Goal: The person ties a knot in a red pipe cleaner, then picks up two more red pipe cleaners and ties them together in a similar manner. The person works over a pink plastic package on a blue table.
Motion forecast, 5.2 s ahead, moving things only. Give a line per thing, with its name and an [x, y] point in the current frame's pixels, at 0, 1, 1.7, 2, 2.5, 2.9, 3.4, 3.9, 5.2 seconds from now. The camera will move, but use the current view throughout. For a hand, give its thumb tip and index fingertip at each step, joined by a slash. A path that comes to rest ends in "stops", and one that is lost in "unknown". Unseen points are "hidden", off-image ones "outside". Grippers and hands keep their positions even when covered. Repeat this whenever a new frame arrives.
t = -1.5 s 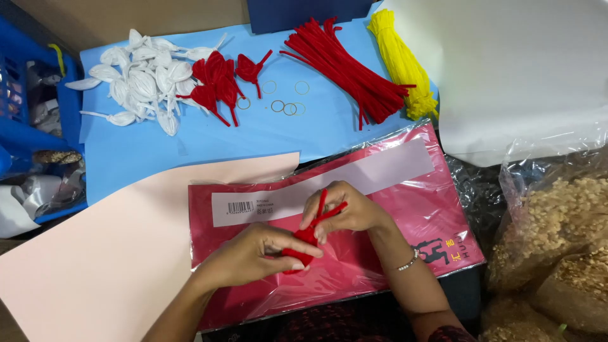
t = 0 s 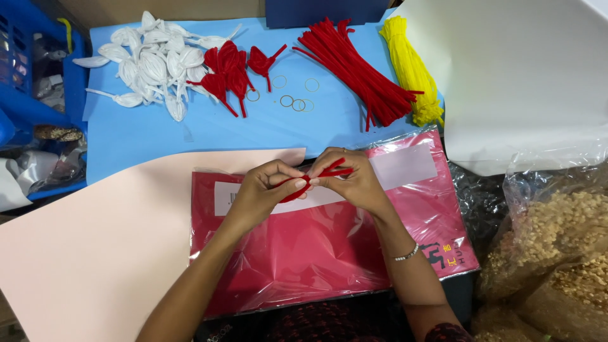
red pipe cleaner leaf: [296, 187] [296, 200] [273, 167] [287, 183] [284, 223] [274, 190] [283, 183] [272, 193] [284, 211]
left hand: [304, 183]/[304, 176] [304, 201]/[305, 193] [279, 158]/[281, 148] [293, 172]/[299, 167] [299, 213]/[300, 209] [283, 173]/[287, 171] [286, 167]/[294, 163] [289, 189]/[291, 182] [296, 210]/[294, 187]
right hand: [309, 181]/[311, 178] [327, 175]/[322, 172] [289, 164]/[292, 163] [306, 171]/[305, 169] [301, 199]/[300, 195] [285, 163]/[281, 169] [297, 171]/[301, 174] [299, 179]/[303, 172] [304, 210]/[299, 198]

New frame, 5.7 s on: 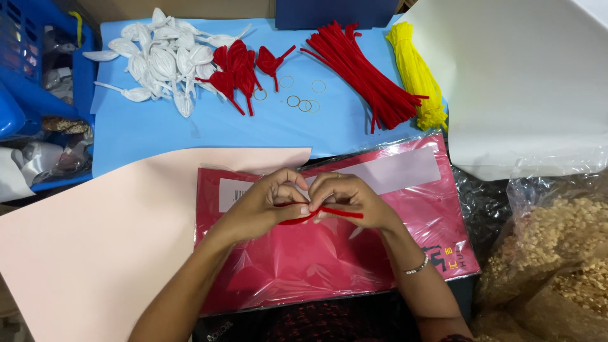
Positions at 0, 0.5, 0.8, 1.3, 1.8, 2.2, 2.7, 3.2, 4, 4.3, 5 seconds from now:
red pipe cleaner leaf: [297, 214] [279, 270] [263, 197] [296, 174] [304, 189] [303, 195] [301, 192] [300, 194] [301, 229] [302, 221] [299, 195]
left hand: [308, 211]/[309, 190] [281, 285]/[298, 281] [271, 210]/[277, 189] [294, 183]/[292, 171] [305, 194]/[305, 178] [296, 193]/[301, 180] [296, 195]/[298, 183] [291, 193]/[297, 183] [306, 217]/[304, 206] [304, 213]/[299, 196] [297, 203]/[297, 184]
right hand: [314, 214]/[308, 207] [284, 302]/[276, 305] [298, 222]/[278, 217] [301, 183]/[303, 187] [308, 186]/[310, 176] [310, 187]/[309, 182] [312, 185]/[308, 176] [302, 192]/[302, 173] [315, 213]/[314, 209] [314, 203]/[310, 199] [305, 186]/[302, 186]

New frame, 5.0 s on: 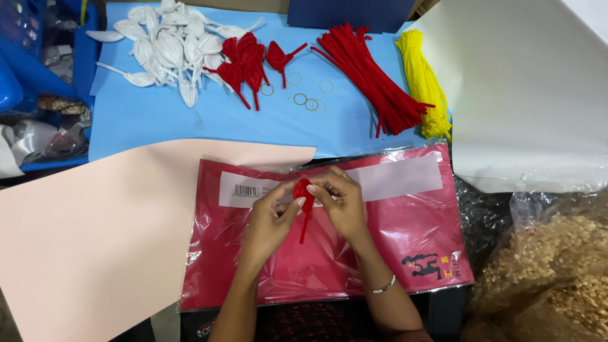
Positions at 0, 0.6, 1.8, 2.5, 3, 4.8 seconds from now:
red pipe cleaner leaf: [304, 193] [300, 187] [278, 177] [306, 193] [304, 194] [257, 72]
left hand: [301, 201]/[302, 182] [294, 191]/[296, 175] [275, 178]/[265, 171] [294, 188]/[303, 176] [297, 189]/[309, 175] [280, 143]/[258, 107]
right hand: [310, 185]/[308, 184] [305, 188]/[308, 175] [287, 216]/[289, 213] [312, 186]/[310, 182] [312, 187]/[309, 184] unknown

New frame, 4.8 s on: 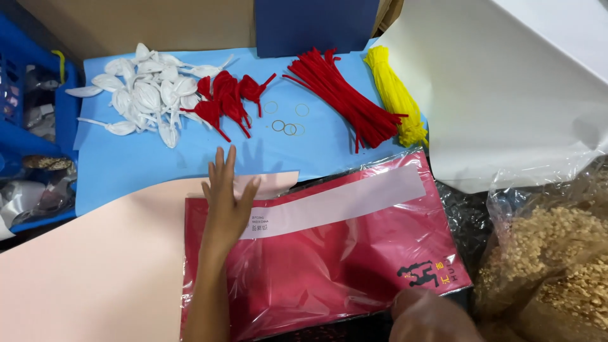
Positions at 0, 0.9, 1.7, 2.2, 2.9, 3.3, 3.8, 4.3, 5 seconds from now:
red pipe cleaner: hidden hidden [353, 78] [348, 64] [257, 247] [262, 259] [245, 270] [266, 257] [266, 247]
pair of red pipe cleaners: hidden hidden [360, 85] [363, 67] [295, 239] [268, 300] stops
left hand: [255, 178]/[231, 146] [236, 249]/[222, 215] [241, 256]/[228, 220] [250, 256]/[243, 220] [239, 238]/[239, 221] [247, 240]/[242, 224] [202, 226]/[190, 209] [254, 248]/[249, 232] [264, 248]/[265, 233]

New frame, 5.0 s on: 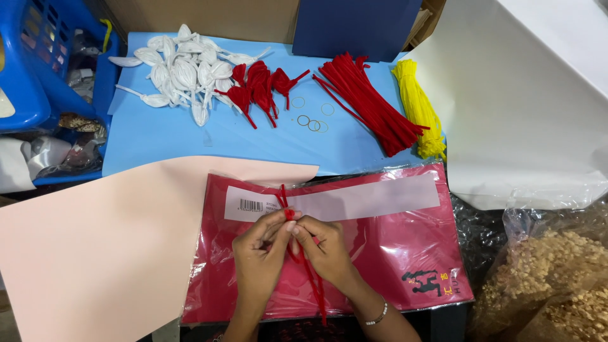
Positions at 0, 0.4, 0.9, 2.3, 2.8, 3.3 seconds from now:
red pipe cleaner: [291, 224] [299, 225] [295, 225] [299, 212] [301, 209] [288, 202]
left hand: [290, 224]/[291, 211] [299, 230]/[299, 217] [302, 233]/[302, 218] [303, 215]/[305, 202] [304, 212]/[312, 220] [292, 202]/[303, 214]
right hand: [292, 228]/[289, 243] [307, 222]/[307, 216] [311, 218]/[311, 222] [302, 204]/[306, 207] [302, 203]/[304, 203] [287, 215]/[284, 212]

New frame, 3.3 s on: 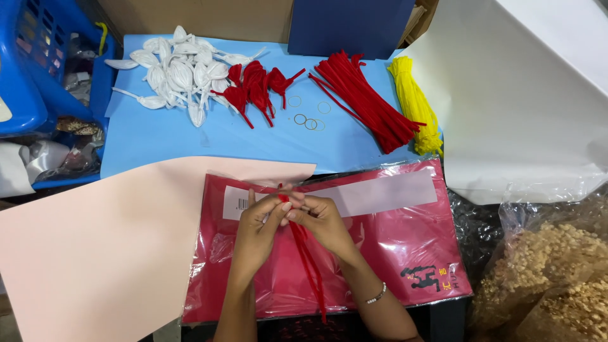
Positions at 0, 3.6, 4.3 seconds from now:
red pipe cleaner: [285, 200] [250, 223] [277, 224]
left hand: [289, 200]/[300, 212] [221, 215]/[231, 208] [267, 207]/[277, 206]
right hand: [285, 213]/[281, 210] [355, 330]/[342, 334] [283, 251]/[286, 232]

